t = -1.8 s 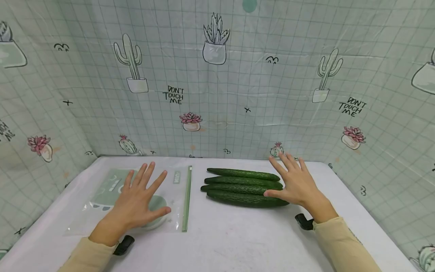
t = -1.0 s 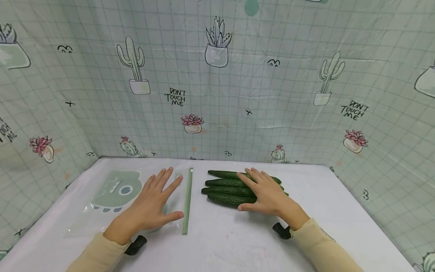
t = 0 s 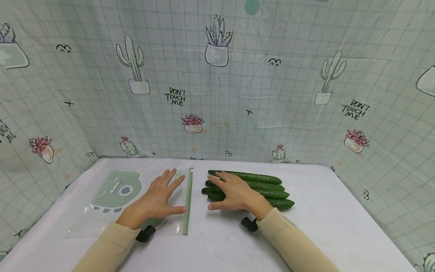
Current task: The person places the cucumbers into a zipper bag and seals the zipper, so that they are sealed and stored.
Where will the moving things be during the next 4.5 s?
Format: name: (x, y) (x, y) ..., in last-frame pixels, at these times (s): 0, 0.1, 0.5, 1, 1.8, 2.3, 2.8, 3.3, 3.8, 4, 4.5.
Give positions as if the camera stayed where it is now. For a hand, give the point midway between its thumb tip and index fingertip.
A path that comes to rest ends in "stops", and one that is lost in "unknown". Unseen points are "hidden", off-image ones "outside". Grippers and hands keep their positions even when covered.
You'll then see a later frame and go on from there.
clear zipper bag with green print: (136, 199) (136, 199) (136, 199) (134, 200) (130, 205) stops
left hand: (188, 191) (187, 192) (184, 199) (181, 205) (182, 205) (179, 206) (179, 197) (180, 195) (179, 198) (179, 197) (176, 190)
right hand: (210, 190) (208, 191) (201, 194) (194, 199) (188, 202) unknown

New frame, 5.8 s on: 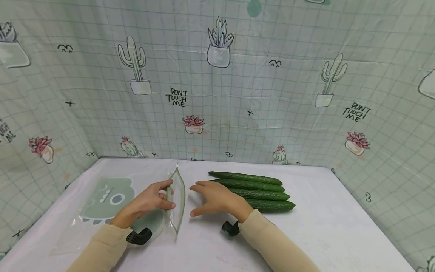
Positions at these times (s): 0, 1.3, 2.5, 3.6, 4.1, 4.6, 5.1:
clear zipper bag with green print: (128, 207) (128, 208) (129, 208) (129, 206) (129, 204) (131, 200) (133, 199)
green cucumber: (252, 206) (252, 207) (237, 213) (224, 214) (220, 217) (196, 218) (191, 219)
right hand: (192, 199) (254, 208) (239, 211) (226, 212) (222, 215) (201, 217) (197, 219)

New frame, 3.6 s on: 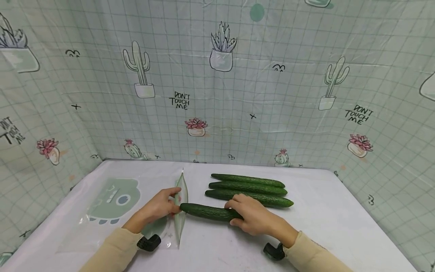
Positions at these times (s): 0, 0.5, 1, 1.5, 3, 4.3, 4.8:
clear zipper bag with green print: (133, 208) (133, 205) (135, 202) (137, 201) (137, 201) stops
green cucumber: (226, 215) (222, 219) (199, 220) (194, 221) (184, 219) (156, 224) (151, 222)
left hand: (184, 196) (182, 190) (181, 186) stops
right hand: (228, 214) (224, 217) (203, 218) (200, 221) (204, 218) (188, 223) (184, 222)

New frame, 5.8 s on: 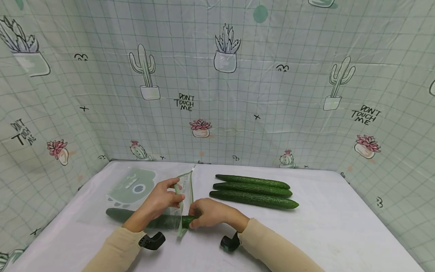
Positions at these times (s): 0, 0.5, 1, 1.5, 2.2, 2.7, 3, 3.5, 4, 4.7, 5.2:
green cucumber: (152, 221) (145, 219) (140, 218) stops
green cucumber: (254, 199) (254, 199) (254, 199) (254, 199) (254, 199) (254, 199) (253, 198) (253, 200) (253, 199) (250, 195) (225, 206)
left hand: (185, 186) (184, 186) (184, 185) (182, 183) (182, 184) (184, 184) (182, 187) (174, 185) (177, 187) (179, 188) (182, 188)
right hand: (192, 221) (189, 220) (184, 218) (185, 217) (195, 215) (243, 198) (261, 198) (267, 202) (267, 201) (265, 199) (241, 207)

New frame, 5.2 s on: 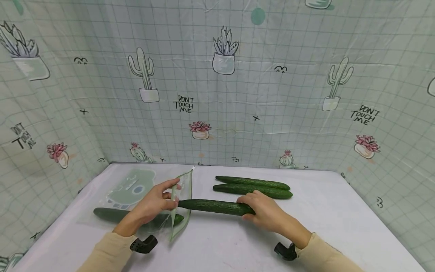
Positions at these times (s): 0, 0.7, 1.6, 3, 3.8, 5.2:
green cucumber: (225, 208) (183, 207) (180, 211) (150, 206) (151, 207) (139, 208)
right hand: (241, 209) (205, 208) (211, 211) (185, 209) stops

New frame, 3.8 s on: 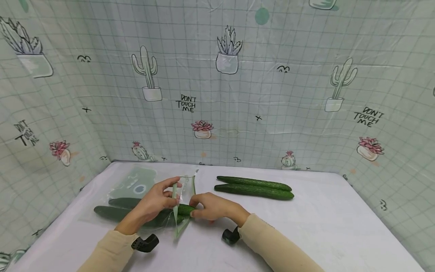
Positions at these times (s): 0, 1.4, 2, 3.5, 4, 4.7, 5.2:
green cucumber: (152, 206) (141, 207) stops
right hand: (192, 210) (188, 210) (201, 206) (259, 189) (258, 194) stops

